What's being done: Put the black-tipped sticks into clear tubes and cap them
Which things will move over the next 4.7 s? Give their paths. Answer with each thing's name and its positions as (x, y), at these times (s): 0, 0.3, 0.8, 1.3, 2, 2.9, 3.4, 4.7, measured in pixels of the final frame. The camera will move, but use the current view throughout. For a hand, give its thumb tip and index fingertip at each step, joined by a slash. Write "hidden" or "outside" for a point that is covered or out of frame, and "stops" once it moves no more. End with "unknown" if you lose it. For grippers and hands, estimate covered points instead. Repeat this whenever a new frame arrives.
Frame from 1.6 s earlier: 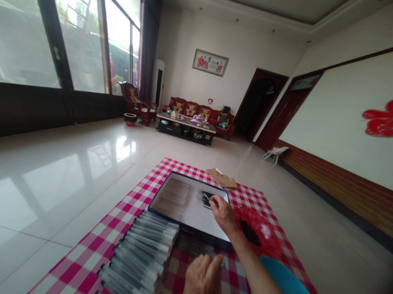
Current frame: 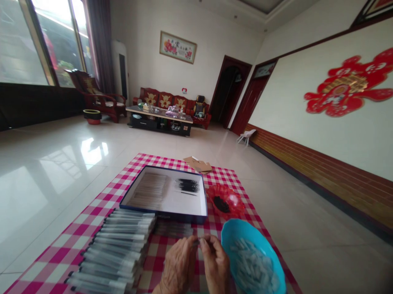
clear pen tube: (186, 247) (187, 245) (188, 244) (187, 244) (188, 247) (188, 259) (185, 256) (185, 255)
small black end plug: hidden hidden hidden (218, 203) (201, 241) (205, 253) stops
left hand: (193, 248)/(198, 239) (193, 248)/(198, 240) (193, 249)/(197, 238) (192, 247)/(197, 237) (192, 249)/(198, 238) (200, 258)/(205, 260) (198, 256)/(203, 254) (197, 256)/(200, 258)
right hand: (202, 241)/(200, 240) (221, 218)/(217, 215) (224, 202)/(222, 207) (219, 203)/(218, 202) (207, 240)/(204, 234) (207, 257)/(204, 251) (207, 253)/(205, 250) (207, 248)/(205, 259)

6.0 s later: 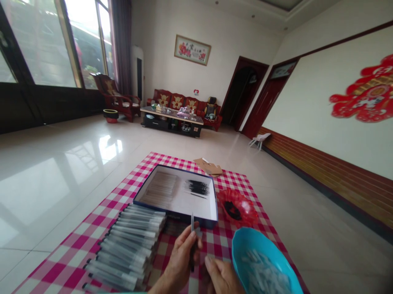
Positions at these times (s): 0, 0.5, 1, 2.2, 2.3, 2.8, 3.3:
clear pen tube: (192, 239) (202, 246) (206, 253) (211, 272) (211, 272) (211, 268) (206, 261)
translucent pen cap: hidden hidden (260, 268) (230, 268) (230, 266) (226, 262) (222, 255)
left hand: (197, 232)/(200, 224) (206, 243)/(209, 236) (212, 254)/(216, 246) (219, 275)/(224, 280) (219, 277)/(223, 283) (221, 269)/(223, 281) (205, 265)/(215, 258)
right hand: (206, 256)/(202, 279) (261, 264)/(256, 262) (263, 275)/(254, 266) (240, 270)/(227, 266) (239, 270)/(226, 267) (233, 257)/(224, 251) (226, 252)/(219, 244)

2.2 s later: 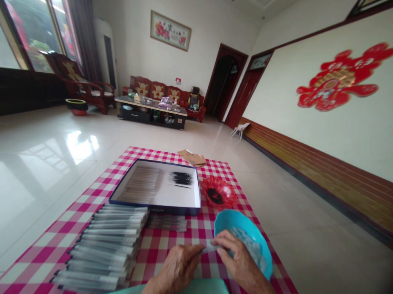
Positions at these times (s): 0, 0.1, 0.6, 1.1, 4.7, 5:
clear pen tube: (194, 254) (194, 254) (194, 251) (189, 246) hidden hidden
translucent pen cap: (211, 247) (211, 246) (207, 243) (203, 238) hidden hidden
left hand: (201, 256)/(206, 258) (201, 257)/(206, 260) (203, 250)/(205, 259) (188, 249)/(198, 241) (174, 216)/(179, 219) (174, 217)/(179, 216)
right hand: (220, 247)/(209, 246) (218, 248)/(207, 247) (213, 237)/(205, 233) (207, 234)/(202, 228) unknown

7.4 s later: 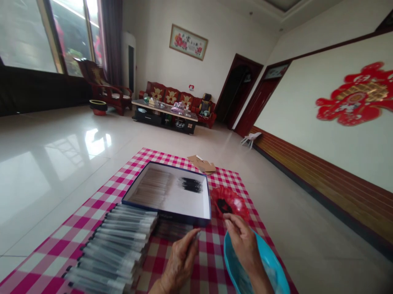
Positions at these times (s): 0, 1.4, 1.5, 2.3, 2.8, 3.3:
small black end plug: hidden (218, 227) (215, 234) (206, 247) stops
left hand: (196, 243)/(200, 230) (198, 248)/(204, 235) (199, 248)/(205, 236) (202, 252)/(206, 248) (202, 250)/(203, 254) (201, 249)/(203, 251)
right hand: (228, 220)/(224, 215) (221, 228)/(215, 220) (219, 235)/(213, 227) (210, 248)/(207, 245) (211, 249)/(208, 252) (210, 251)/(206, 247)

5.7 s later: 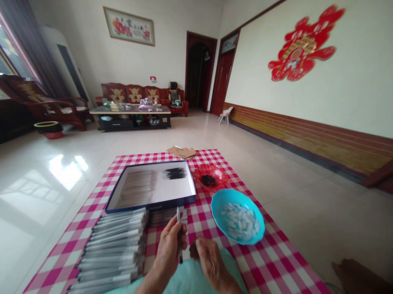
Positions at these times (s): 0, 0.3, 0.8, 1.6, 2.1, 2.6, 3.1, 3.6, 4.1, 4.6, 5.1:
translucent pen cap: hidden hidden hidden (203, 213) (193, 216) (191, 221) (187, 223) (187, 224) (187, 225) hidden hidden
left hand: (183, 221)/(184, 215) (183, 231)/(187, 223) (187, 228)/(187, 222) (184, 228)/(186, 218) (184, 229)/(188, 218) (184, 229)/(188, 221) (182, 229)/(185, 233) (182, 231)/(184, 236) (183, 230)/(184, 236) (174, 230)/(178, 230) (170, 229)/(173, 230)

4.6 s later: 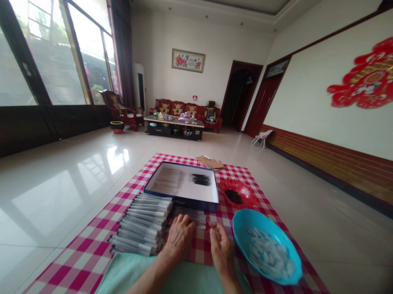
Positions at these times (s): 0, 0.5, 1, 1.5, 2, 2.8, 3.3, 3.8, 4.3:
clear pen tube: hidden hidden hidden (172, 180) (197, 184) (195, 196) (194, 204) (193, 205) (196, 207)
left hand: (193, 227)/(196, 230) (189, 226)/(191, 229) (189, 199)/(189, 203) (174, 185)/(174, 181) (195, 186)/(197, 183) unknown
right hand: (212, 227)/(211, 223) (205, 232)/(203, 228) (209, 229)/(206, 226) (208, 229)/(205, 227) (209, 229)/(205, 227) (210, 198)/(206, 195) (201, 190)/(197, 184) (195, 189)/(193, 191) (195, 182)/(194, 184)

